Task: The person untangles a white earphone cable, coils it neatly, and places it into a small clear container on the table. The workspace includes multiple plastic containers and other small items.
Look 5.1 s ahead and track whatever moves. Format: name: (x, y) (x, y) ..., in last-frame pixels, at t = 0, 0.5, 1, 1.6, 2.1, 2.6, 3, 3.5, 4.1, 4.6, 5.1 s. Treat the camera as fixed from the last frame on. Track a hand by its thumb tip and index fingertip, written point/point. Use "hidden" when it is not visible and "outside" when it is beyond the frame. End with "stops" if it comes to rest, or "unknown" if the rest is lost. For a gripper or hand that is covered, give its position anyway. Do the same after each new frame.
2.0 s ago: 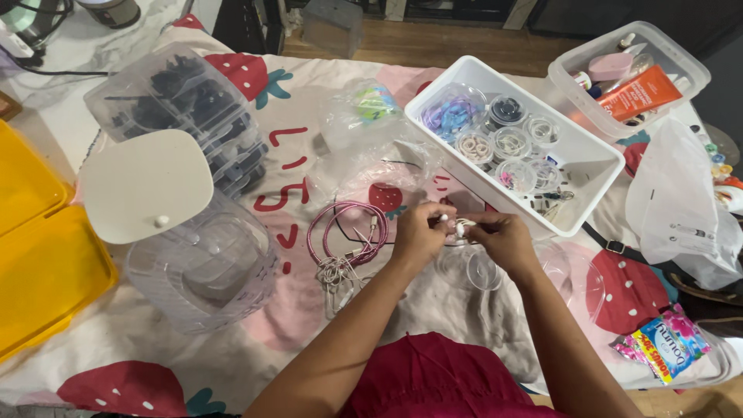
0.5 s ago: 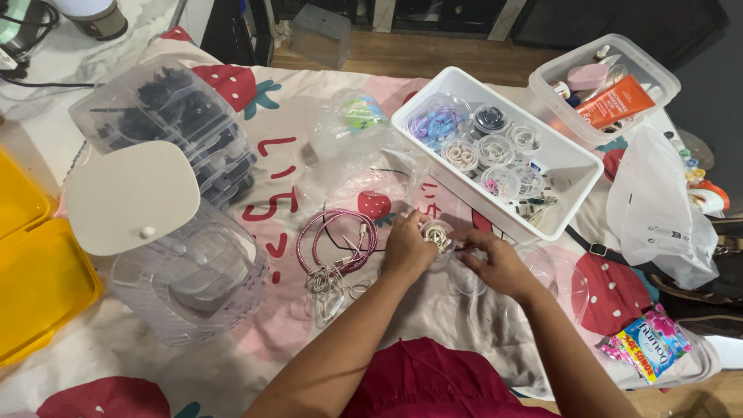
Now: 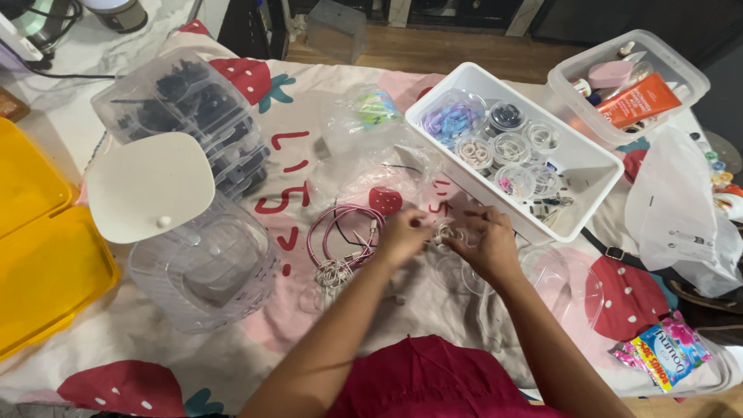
tangled white earphones: (333, 278) (382, 280) (440, 234) (427, 201) (451, 166) (469, 142) (463, 143) (455, 151) (464, 164) (516, 132) (494, 143)
left hand: (432, 230)/(426, 216) (382, 286)/(374, 277) (441, 238)/(437, 243) (420, 162)/(434, 167) (420, 133)/(421, 123) (407, 155)/(406, 148) (424, 125)/(412, 137) (416, 142)/(402, 146) (470, 167)/(446, 146) (455, 149)/(440, 144) (485, 142)/(479, 139)
right hand: (448, 242)/(456, 223) (518, 177)/(491, 183) (524, 176)/(514, 199) (473, 213)/(457, 206) (470, 151)/(467, 159) (480, 136)/(481, 127) (478, 143)/(484, 141) (493, 147)/(500, 134) (493, 160)/(496, 158) (562, 116)/(563, 121) (529, 135)/(530, 132)

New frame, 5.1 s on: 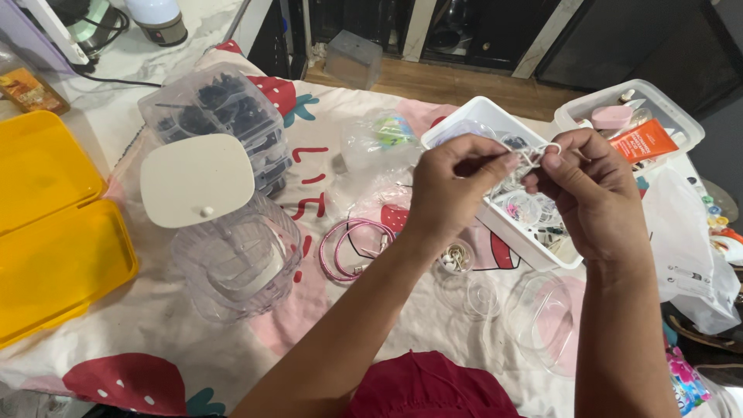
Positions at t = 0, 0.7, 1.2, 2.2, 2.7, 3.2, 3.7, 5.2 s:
tangled white earphones: (525, 160) (497, 176) (512, 180) (533, 171) (522, 192) (457, 139) (465, 151) (525, 119)
left hand: (516, 159)/(510, 157) (488, 146)/(485, 154) (503, 159)/(497, 165) (464, 141)/(500, 102) (451, 188)/(454, 198) (374, 114)/(383, 130) (486, 137)/(455, 142) (480, 152)/(466, 174)
right hand: (555, 155)/(556, 153) (524, 176)/(523, 162) (531, 154)/(533, 150) (583, 142)/(575, 135) (655, 147)/(680, 126) (628, 154)/(624, 135) (486, 167)/(477, 153) (544, 127)/(560, 123)

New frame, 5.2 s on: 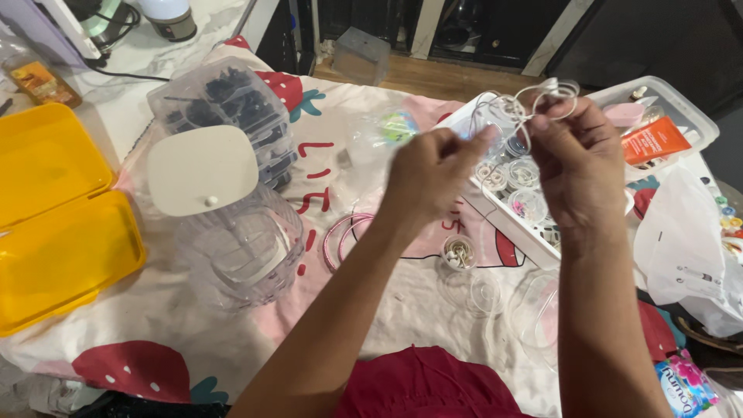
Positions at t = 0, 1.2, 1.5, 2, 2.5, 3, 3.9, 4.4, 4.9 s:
tangled white earphones: (522, 111) (453, 133) (463, 136) (473, 152) (462, 153) (460, 161) (460, 169) (459, 154) (466, 152)
left hand: (477, 145)/(464, 168) (419, 96)/(432, 120) (428, 100)/(444, 125) (485, 137)/(467, 130) (473, 150)/(452, 138) (471, 153)/(448, 156) (451, 169)/(441, 155) (453, 164)/(424, 160) (464, 153)/(441, 168)
right hand: (541, 119)/(557, 115) (501, 139)/(513, 134) (477, 153)/(487, 136) (484, 151)/(502, 151) (463, 164)/(463, 138) (469, 162)/(481, 159) (462, 180)/(461, 159) (466, 162)/(470, 165) (479, 155)/(491, 153)

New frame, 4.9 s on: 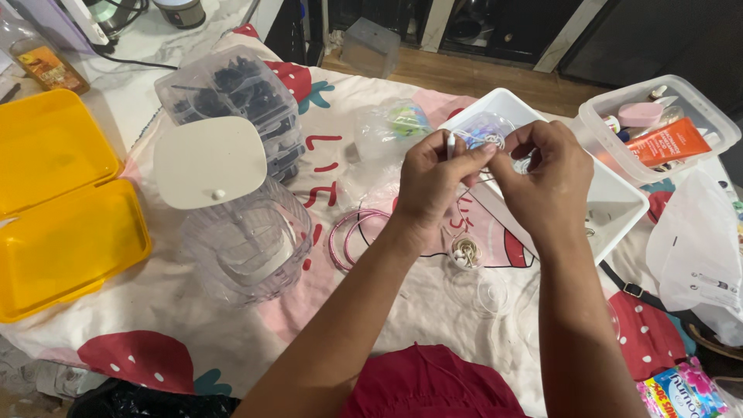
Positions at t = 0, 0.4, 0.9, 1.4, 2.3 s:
tangled white earphones: (488, 147) (513, 152) (512, 157) (505, 161) (544, 158)
left hand: (486, 149)/(462, 164) (492, 148)/(502, 179) (498, 138)/(527, 180) (465, 120)/(482, 145) (518, 133)/(522, 158)
right hand: (501, 151)/(514, 150) (516, 149)/(540, 147) (510, 164)/(535, 150) (533, 147)/(535, 143) (623, 146)/(599, 161)

